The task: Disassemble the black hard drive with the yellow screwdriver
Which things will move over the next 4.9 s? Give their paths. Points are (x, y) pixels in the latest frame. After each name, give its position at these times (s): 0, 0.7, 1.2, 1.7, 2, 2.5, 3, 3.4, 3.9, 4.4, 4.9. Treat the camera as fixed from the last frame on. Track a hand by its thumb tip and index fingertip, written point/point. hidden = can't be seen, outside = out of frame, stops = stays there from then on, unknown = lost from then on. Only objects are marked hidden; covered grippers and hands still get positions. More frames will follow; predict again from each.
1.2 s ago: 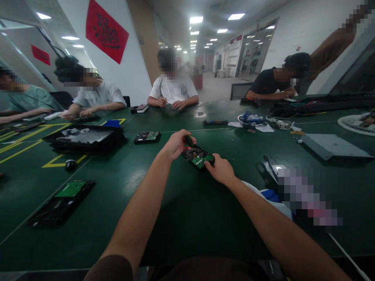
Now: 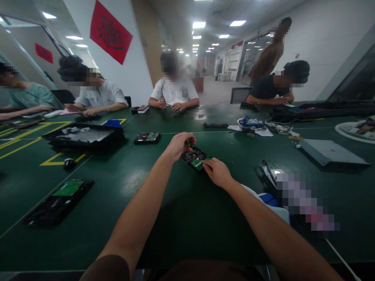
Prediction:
right hand: (204, 165)/(202, 161) (203, 165)/(201, 162) (201, 173)/(202, 161) stops

